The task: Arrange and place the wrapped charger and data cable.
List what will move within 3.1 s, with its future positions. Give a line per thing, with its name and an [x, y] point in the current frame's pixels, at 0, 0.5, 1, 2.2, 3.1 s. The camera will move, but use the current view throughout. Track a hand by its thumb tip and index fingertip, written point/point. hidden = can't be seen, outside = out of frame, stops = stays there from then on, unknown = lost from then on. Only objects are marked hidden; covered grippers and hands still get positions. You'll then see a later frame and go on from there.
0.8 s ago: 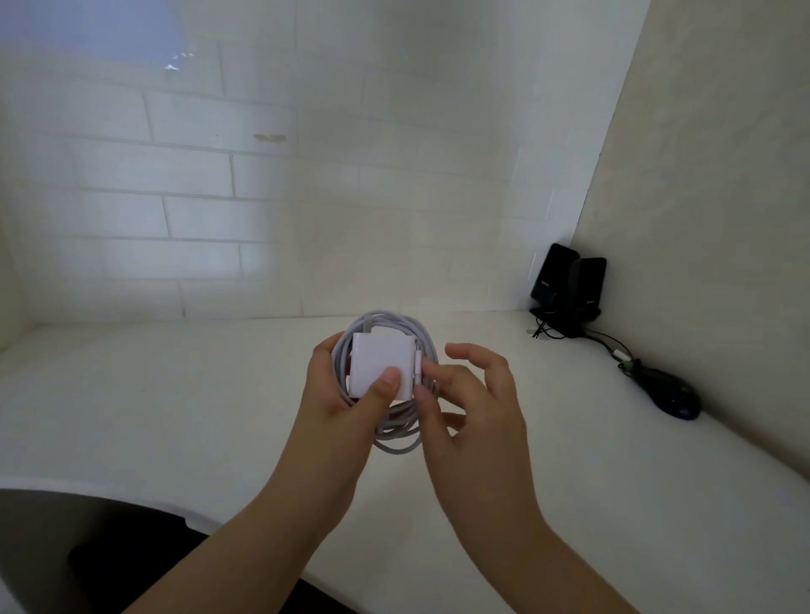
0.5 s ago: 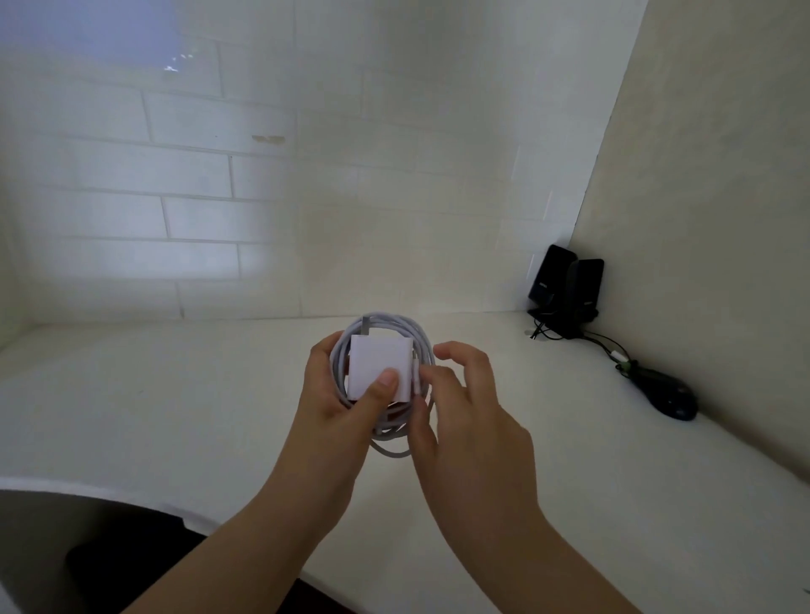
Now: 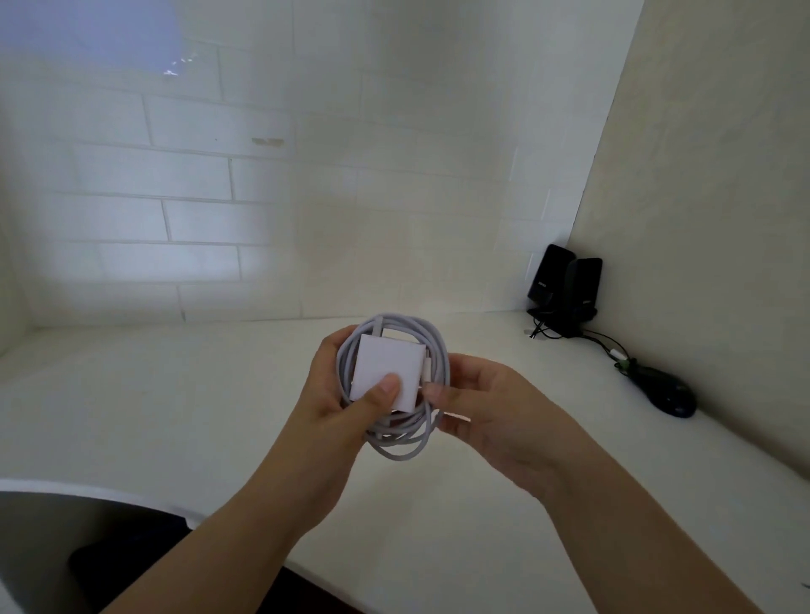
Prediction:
white charger with coiled gray cable: [391, 379] [395, 376] [392, 367] [380, 399] [364, 325]
left hand: [395, 382]/[384, 326] [399, 378]/[389, 325] [409, 361]/[381, 320] [379, 395]/[375, 399] [357, 326]/[347, 314]
right hand: [419, 393]/[408, 364] [424, 365]/[404, 350] [425, 364]/[438, 341] [389, 412]/[384, 378] [373, 329]/[373, 310]

